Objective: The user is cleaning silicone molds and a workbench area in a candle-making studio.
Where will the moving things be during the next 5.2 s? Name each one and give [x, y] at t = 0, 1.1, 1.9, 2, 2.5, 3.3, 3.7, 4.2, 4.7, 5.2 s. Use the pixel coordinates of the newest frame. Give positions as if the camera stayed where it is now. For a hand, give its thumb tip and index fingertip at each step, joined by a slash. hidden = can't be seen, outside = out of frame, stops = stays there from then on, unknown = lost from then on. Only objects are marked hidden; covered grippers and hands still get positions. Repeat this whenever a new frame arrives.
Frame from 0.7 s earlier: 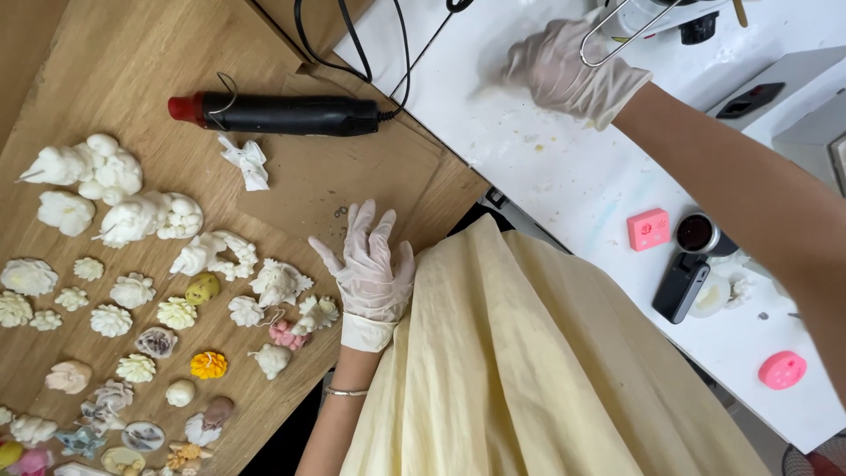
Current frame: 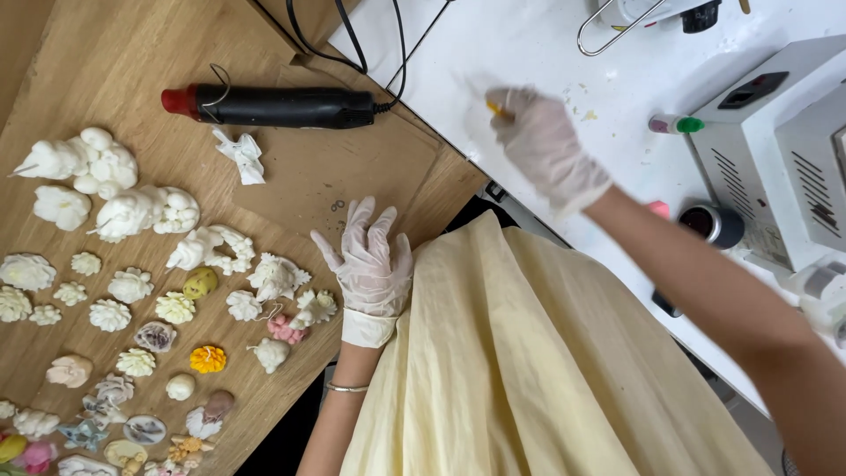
small scraper with yellow handle: [489, 102] [479, 166] [479, 154] [465, 149] [481, 135] [607, 139] [605, 177] [604, 184] [630, 188] [616, 186]
left hand: [399, 238]/[392, 211] [405, 238]/[406, 219] [404, 238]/[407, 221] [405, 239]/[408, 222] [404, 238]/[409, 223] [404, 240]/[412, 225] [406, 238]/[415, 223] [409, 238]/[419, 221] stops
right hand: [498, 119]/[485, 102] [481, 193]/[485, 179] [488, 182]/[490, 158] [481, 179]/[481, 150] [492, 165]/[495, 141] [602, 164]/[599, 150] [604, 200]/[601, 184] [598, 207]/[597, 198] [620, 207]/[618, 200] [613, 202]/[611, 200]

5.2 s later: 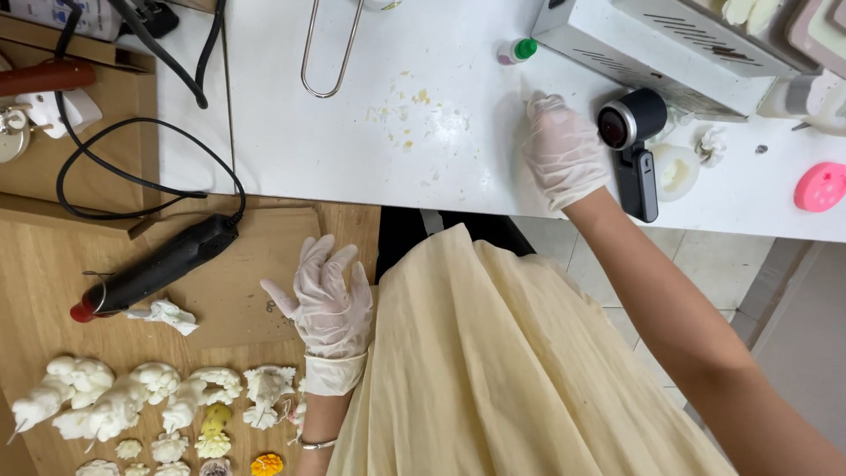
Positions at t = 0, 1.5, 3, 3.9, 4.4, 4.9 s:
small scraper with yellow handle: [530, 95] [558, 77] [484, 52] [430, 31] [415, 43] [394, 60]
left hand: [357, 267]/[353, 251] [487, 41]/outside [346, 252]/[342, 234] [346, 264]/[341, 246] [344, 264]/[339, 249] [343, 265]/[344, 253]
right hand: [536, 114]/[536, 111] [551, 112]/[554, 94] [498, 85]/[494, 62] [464, 44]/[458, 34] [441, 45]/[474, 53] [418, 64]/[421, 50]

